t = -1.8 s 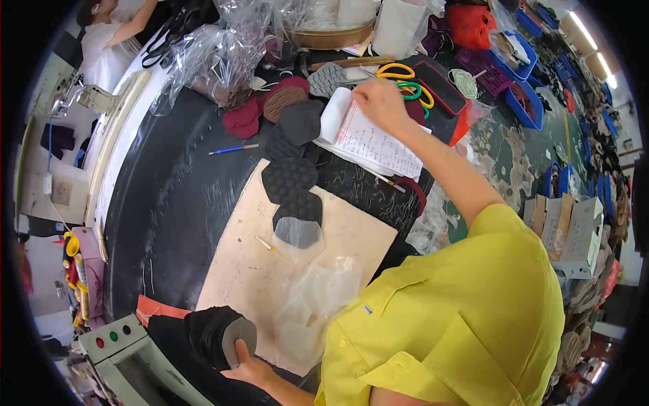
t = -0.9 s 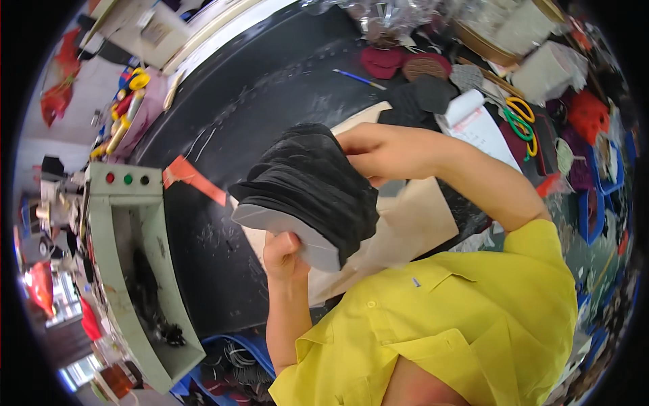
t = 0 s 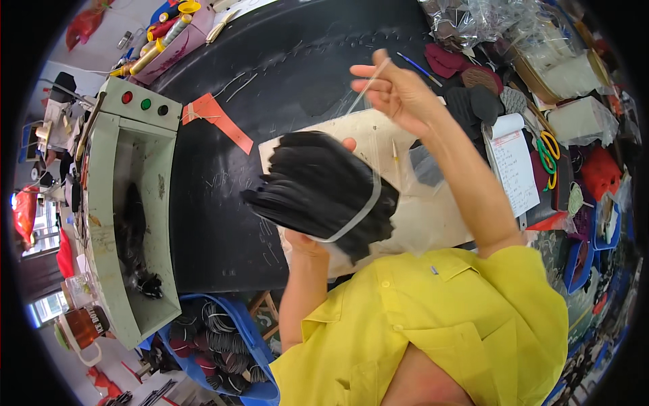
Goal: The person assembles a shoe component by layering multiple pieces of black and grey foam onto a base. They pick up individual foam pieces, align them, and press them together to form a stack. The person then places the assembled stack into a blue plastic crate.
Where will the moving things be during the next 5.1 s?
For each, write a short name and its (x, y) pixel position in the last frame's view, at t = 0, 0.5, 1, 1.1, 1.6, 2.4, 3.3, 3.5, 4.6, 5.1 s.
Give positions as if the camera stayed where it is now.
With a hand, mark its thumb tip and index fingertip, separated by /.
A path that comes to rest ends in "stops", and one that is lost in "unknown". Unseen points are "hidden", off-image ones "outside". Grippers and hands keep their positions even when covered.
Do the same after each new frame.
stack of black foam pieces with grey template: (319, 193) (351, 166) (307, 172) (306, 170) (306, 170) (306, 170) (306, 170) (304, 168) (252, 195) (285, 185)
white rubber band: (371, 198) (287, 239) (303, 174) (303, 174) (303, 174) (303, 174) (303, 174) (303, 174) (250, 194) (284, 188)
blue pen: (419, 69) (419, 69) (401, 56) (415, 65) (381, 194) (344, 99) (371, 83) (375, 90) (300, 90) (300, 90)
dark grey foam piece: (324, 93) (324, 93) (324, 93) (324, 93) (324, 93) (324, 93) (324, 93) (324, 93) (337, 160) (341, 146)
left hand: (303, 210)/(307, 155) (323, 191)/(314, 161) (283, 179)/(264, 147) (263, 176)/(248, 155) (335, 211)/(338, 205) (322, 206)/(319, 217) (325, 193)/(293, 174) (315, 193)/(268, 154) (224, 213)/(254, 177) (313, 215)/(243, 183)
right hand: (372, 69)/(354, 75) (333, 226)/(297, 218) (416, 69)/(409, 64) (411, 66)/(402, 61) (357, 206)/(333, 208) (333, 114)/(325, 116) (368, 93)/(358, 90) (371, 81)/(364, 70) (349, 154)/(332, 144) (341, 133)/(337, 128)

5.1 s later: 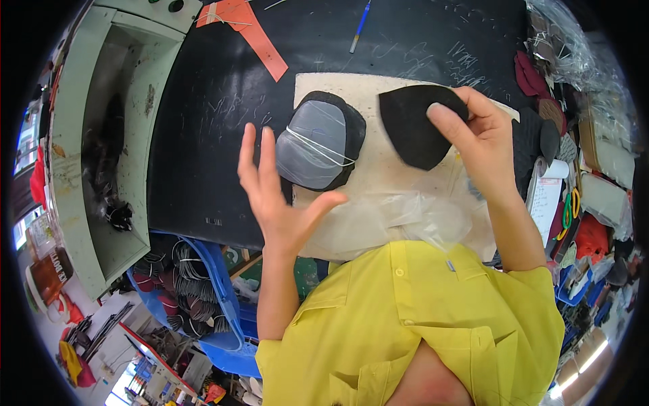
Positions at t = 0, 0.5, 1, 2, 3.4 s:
stack of black foam pieces with grey template: (319, 141) (319, 141) (319, 141) (314, 116) (300, 162)
white rubber band: (320, 148) (320, 148) (340, 156) (331, 128) (298, 161)
dark grey foam piece: (418, 124) (235, 181) (292, 143) (306, 128) (295, 164)
left hand: (349, 195)/(266, 129) (217, 203)/(214, 170) (258, 161)/(255, 132) (336, 163)/(330, 150) (292, 165)/(259, 143)
right hand: (431, 112)/(425, 102) (359, 155)/(360, 146) (353, 164)/(354, 159) (338, 127)/(341, 128) (358, 184)/(348, 137)

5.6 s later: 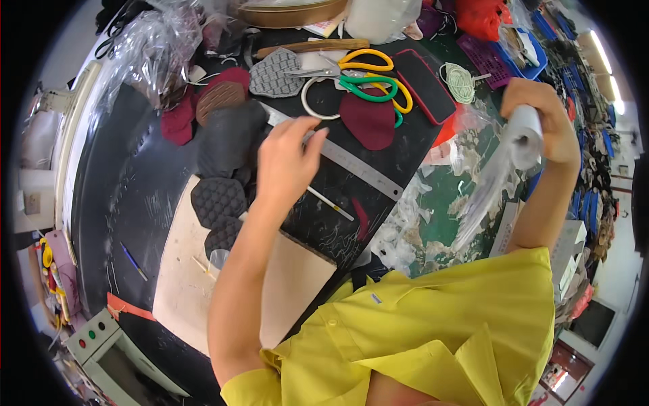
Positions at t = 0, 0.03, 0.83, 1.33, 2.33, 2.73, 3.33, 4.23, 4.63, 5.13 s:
white notepad: (504, 167) (494, 167) (359, 142) stops
plain maroon fabric piece: (367, 119) (367, 119) (275, 131) (328, 82) stops
white tape ring: (322, 97) (320, 97) (274, 180) (314, 171) (314, 197) stops
smooth black foam sheet: (229, 137) (229, 137) (229, 137) (229, 137) (212, 149) (240, 176) (200, 180) stops
maroon quilted piece: (177, 120) (177, 120) (177, 120) (177, 120) (177, 120) (179, 124) (140, 166) (128, 239) (137, 240) (147, 297)
brown quilted piece: (219, 99) (219, 99) (219, 99) (219, 99) (219, 99) (219, 99) (182, 121) (156, 233) (156, 202) (163, 267)
black ribbed piece: hidden hidden hidden hidden hidden (179, 157) (179, 157) (204, 147) (173, 230) (180, 293)
black quilted piece with clear template: (221, 244) (221, 244) (221, 244) (221, 244) (221, 244) (221, 244) (221, 244) (221, 244) (221, 244) (205, 250)
stack of mixed-colour foam pieces: hidden hidden hidden hidden hidden hidden hidden (153, 232) (165, 229) (172, 290)
left hand: (310, 140)/(302, 126) (328, 128)/(317, 112) (244, 156)/(237, 148) (352, 211)/(340, 180) (180, 167)/(179, 154) (168, 127)/(154, 136) (132, 167)/(137, 158) (144, 247)/(140, 232) (152, 246)/(146, 232) (166, 302)/(158, 290)
right hand: (517, 144)/(501, 116) (510, 139)/(494, 114) (311, 80)/(302, 75) (315, 56)/(318, 42) (229, 131)/(229, 116) (232, 148)/(236, 129) (193, 108)/(176, 96) (200, 137)/(199, 115) (177, 222)/(174, 204) (220, 201)/(217, 188)

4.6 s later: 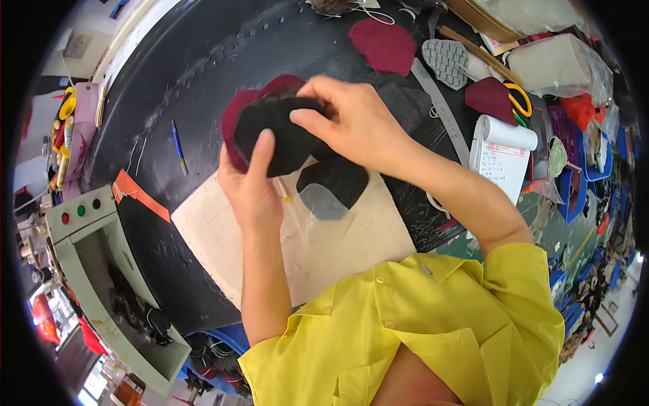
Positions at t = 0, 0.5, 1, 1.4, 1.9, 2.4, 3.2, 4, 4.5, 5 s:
smooth black foam sheet: (404, 106) (404, 106) (404, 106) (404, 106) hidden hidden (332, 137) (348, 166) (300, 94) (323, 98)
maroon quilted piece: (233, 122) (200, 195) (251, 142) (208, 148) hidden hidden hidden hidden hidden hidden
brown quilted piece: (282, 92) (237, 168) hidden hidden hidden hidden hidden hidden hidden hidden
black ribbed piece: (279, 134) (235, 204) hidden hidden hidden hidden hidden hidden hidden hidden
black quilted piece with clear template: (332, 187) (311, 181) (288, 174) (249, 165) hidden hidden hidden hidden hidden hidden
maroon foam piece: (383, 46) (383, 46) (383, 46) (359, 49) (291, 151) (216, 169) (302, 99) hidden hidden hidden
black quilted piece: (336, 135) (336, 135) (336, 135) (336, 135) (325, 137) (314, 139) hidden hidden hidden hidden
brick-patterned piece with grey template: (446, 63) (446, 63) (446, 63) (446, 63) (446, 63) (446, 63) (446, 63) (326, 145) (283, 143) (304, 151)
stack of mixed-colour foam pieces: (272, 127) (231, 199) (283, 170) (245, 159) (274, 150) (214, 172) (321, 136) (321, 141) (283, 132) (305, 140)
black fabric sheet: hidden hidden hidden hidden hidden (382, 93) hidden hidden (454, 178) (451, 171)
left hand: (244, 138)/(240, 119) (219, 211)/(209, 190) (266, 173)/(253, 150) (232, 171)/(218, 152) (243, 148)/(240, 126) (193, 186)/(183, 168) (293, 137)/(286, 111) (316, 136)/(291, 108) (279, 150)/(247, 121) (294, 157)/(267, 129)
right hand: (304, 129)/(309, 108) (352, 133)/(358, 119) (305, 157)/(294, 136) (369, 46)/(380, 27) (278, 115)/(259, 100) (338, 139)/(344, 121) (338, 127)/(327, 94) (315, 125)/(316, 107) (456, 198)/(461, 201) (472, 177)/(469, 163)

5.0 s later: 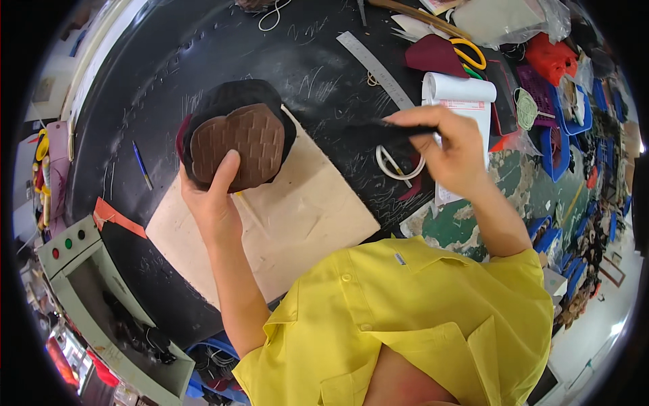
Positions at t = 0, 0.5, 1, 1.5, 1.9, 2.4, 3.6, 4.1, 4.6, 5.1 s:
white notepad: (461, 107) (461, 107) (461, 107) (461, 107) (461, 107) (461, 107) (461, 107) (461, 107) (461, 147) (456, 83)
white tape ring: (400, 159) (400, 159) (400, 159) (400, 159) (400, 159) (400, 159) (400, 159) (400, 159) (400, 159) (363, 104)
smooth black foam sheet: (248, 93) (214, 105) hidden hidden hidden hidden hidden hidden hidden hidden
brick-patterned piece with grey template: (237, 147) (190, 157) (237, 171) (285, 185) (320, 196) (223, 179) (240, 226) (264, 179) (335, 60) (336, 60)
stack of mixed-colour foam pieces: (236, 137) (198, 147) (295, 174) (281, 179) (302, 184) (229, 155) (256, 195) (262, 175) (335, 66) (333, 69)
white rubber band: (271, 17) (271, 17) (271, 17) (271, 17) (271, 17) hidden (301, 226) (268, 189) (340, 71) (338, 76)
left hand: (227, 155)/(202, 135) (186, 170)/(170, 150) (312, 208)/(249, 148) (298, 208)/(244, 151) (292, 209)/(273, 171) (208, 190)/(205, 150) (240, 236)/(249, 175) (255, 190)/(243, 156) (333, 84)/(299, 52) (383, 136)/(380, 133)
right hand: (412, 134)/(403, 120) (320, 230)/(302, 216) (335, 210)/(291, 123) (307, 196)/(281, 144) (267, 63)/(263, 52) (231, 115)/(225, 123) (417, 167)/(259, 134) (366, 200)/(358, 195) (471, 111)/(468, 86) (462, 70)/(465, 52)

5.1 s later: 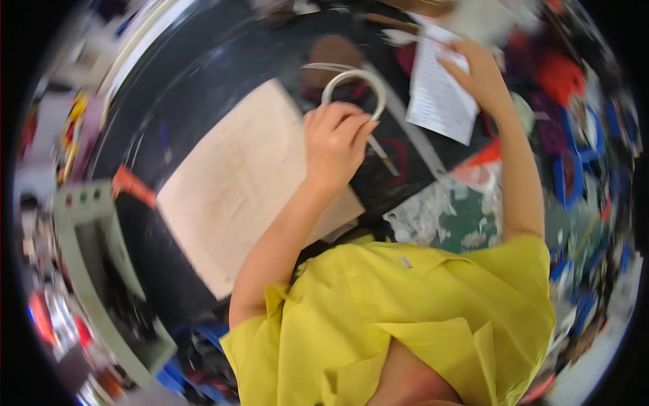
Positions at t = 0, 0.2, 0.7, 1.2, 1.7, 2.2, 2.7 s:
white tape ring: (354, 96) (315, 91) stops
left hand: (371, 126)/(368, 122) (333, 136)/(326, 118) (353, 245)/(353, 233) (368, 331)/(367, 329) (332, 334)/(331, 327) (240, 352)/(242, 349) (223, 386)/(222, 376)
right hand: (447, 72)/(449, 57) (406, 152)/(400, 137) (396, 196)/(372, 184) (385, 230)/(386, 226) (319, 342)/(320, 337) (282, 328)/(282, 321) (244, 326)/(244, 315)

